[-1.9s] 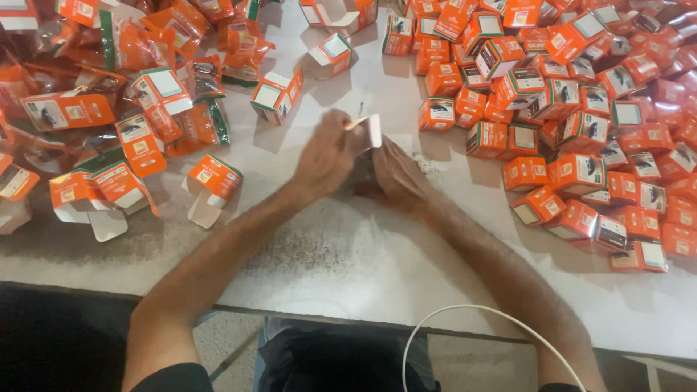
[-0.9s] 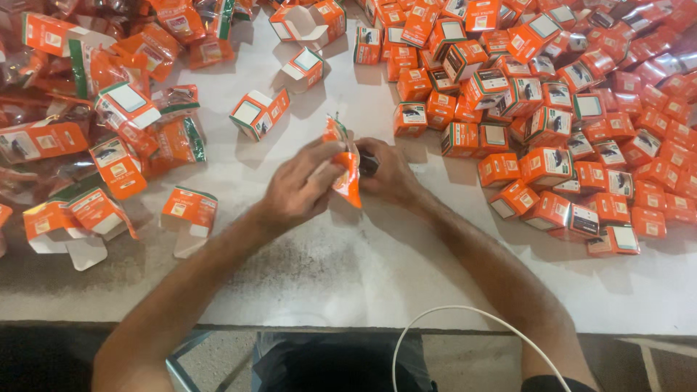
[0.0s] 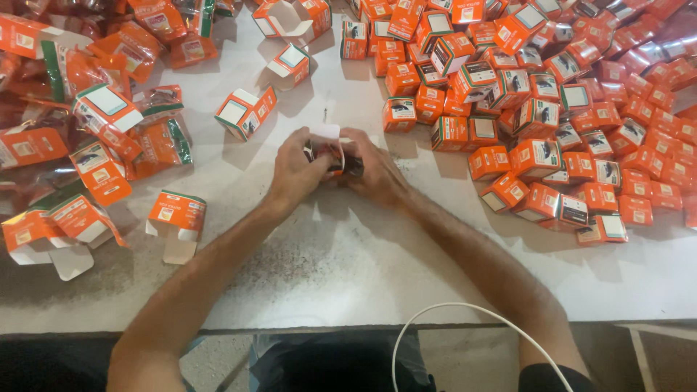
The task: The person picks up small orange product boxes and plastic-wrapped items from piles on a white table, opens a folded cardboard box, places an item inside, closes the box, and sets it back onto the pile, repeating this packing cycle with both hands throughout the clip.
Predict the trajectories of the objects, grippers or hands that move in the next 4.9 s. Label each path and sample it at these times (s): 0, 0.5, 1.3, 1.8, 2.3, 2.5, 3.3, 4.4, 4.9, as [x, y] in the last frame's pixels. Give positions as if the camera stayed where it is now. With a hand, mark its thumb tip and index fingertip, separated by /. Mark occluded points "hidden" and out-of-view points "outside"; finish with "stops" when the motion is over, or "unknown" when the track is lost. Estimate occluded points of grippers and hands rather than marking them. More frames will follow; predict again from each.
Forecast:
small orange cardboard box: [332, 156] [327, 160] [335, 161] [376, 117] [366, 95] stops
small orange cardboard box: [245, 112] [245, 112] [245, 112] [245, 112] [360, 132] [333, 156] [343, 172] [320, 159] [326, 161]
small orange cardboard box: [108, 110] [108, 110] [108, 110] [108, 110] [108, 110] [100, 112] [160, 102] stops
orange plastic-wrapped item: [159, 102] [159, 102] [159, 102] [159, 102] [159, 102] [155, 88] [326, 162] [314, 155] hidden
left hand: [328, 156]/[321, 143] [312, 150]/[322, 148] [329, 170]/[329, 161] [309, 153]/[297, 123] [315, 176]/[322, 125] [199, 113]/[184, 77] [312, 169]/[301, 170] [316, 160]/[320, 151] [322, 161]/[325, 146]
right hand: [335, 181]/[340, 137] [334, 182]/[331, 152] [337, 179]/[349, 143] [359, 147]/[380, 110] [348, 157]/[351, 120] [329, 180]/[341, 143] [331, 186]/[331, 153] [331, 179]/[328, 152] [340, 180]/[338, 160]

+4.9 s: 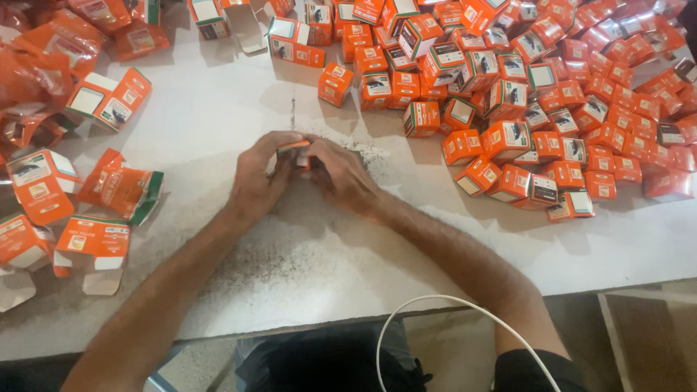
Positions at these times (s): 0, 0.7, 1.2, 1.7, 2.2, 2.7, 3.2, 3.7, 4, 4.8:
small orange cardboard box: [335, 84] [335, 84] [335, 84] [347, 58] [336, 42] stops
small orange cardboard box: [296, 155] [300, 156] [298, 154] [348, 87] [348, 76] stops
small orange cardboard box: [295, 44] [295, 44] [295, 44] [306, 43] [316, 118] [289, 126] [293, 132] [312, 151] [305, 148] [302, 154]
orange plastic-wrapped item: hidden hidden hidden hidden hidden hidden [212, 64] [314, 170] [308, 158] [302, 157]
orange plastic-wrapped item: hidden hidden hidden hidden hidden hidden [261, 82] [272, 97] stops
left hand: [293, 155]/[295, 139] [292, 172]/[292, 165] [293, 174]/[288, 156] [304, 49]/[300, 5] [290, 126]/[304, 94] [210, 50]/[164, 0] [236, 90]/[219, 54] [311, 187]/[304, 169] [309, 172]/[308, 148] [304, 147]/[299, 140]
right hand: [313, 174]/[309, 152] [306, 176]/[305, 128] [310, 173]/[299, 130] [350, 102]/[354, 73] [335, 94]/[317, 92] [289, 146]/[291, 101] [294, 154]/[294, 110] [314, 185]/[308, 152] [322, 183]/[312, 145] [315, 180]/[310, 142]

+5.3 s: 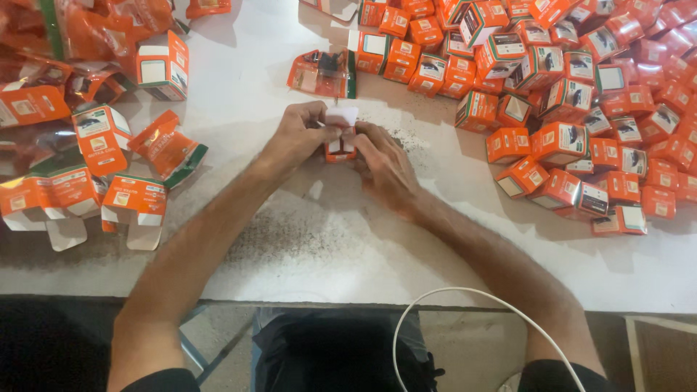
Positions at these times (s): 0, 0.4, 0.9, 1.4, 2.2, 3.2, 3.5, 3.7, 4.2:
small orange cardboard box: [341, 139] [346, 142] [346, 140] [435, 103] stops
small orange cardboard box: [163, 68] [163, 68] [163, 68] [317, 99] [366, 143] [353, 131] stops
orange plastic-wrapped item: [322, 74] [322, 74] [322, 74] [322, 74] [343, 120] [348, 130] [346, 134] hidden hidden
left hand: [338, 132]/[339, 129] [343, 160]/[340, 146] [335, 164]/[340, 142] [300, 122]/[309, 97] [333, 136]/[327, 120] [351, 120]/[345, 118] [336, 122]/[344, 119] [348, 127]/[347, 123] [347, 147]/[350, 133]
right hand: [355, 164]/[350, 139] [357, 163]/[369, 130] [352, 155]/[357, 115] [360, 139]/[344, 123] [353, 158]/[365, 124] [355, 159]/[364, 117] [354, 158]/[352, 128] [354, 157]/[358, 134] [355, 155]/[375, 128]

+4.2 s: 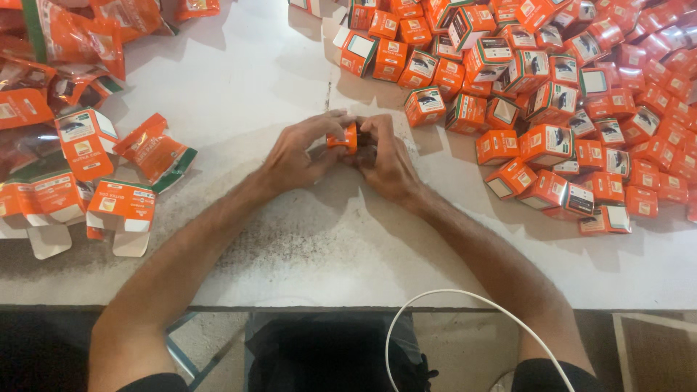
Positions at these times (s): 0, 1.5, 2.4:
orange plastic-wrapped item: [197, 8] hidden [345, 134]
right hand: [346, 157]/[366, 130] [349, 148]/[356, 103] [349, 164]/[349, 132]

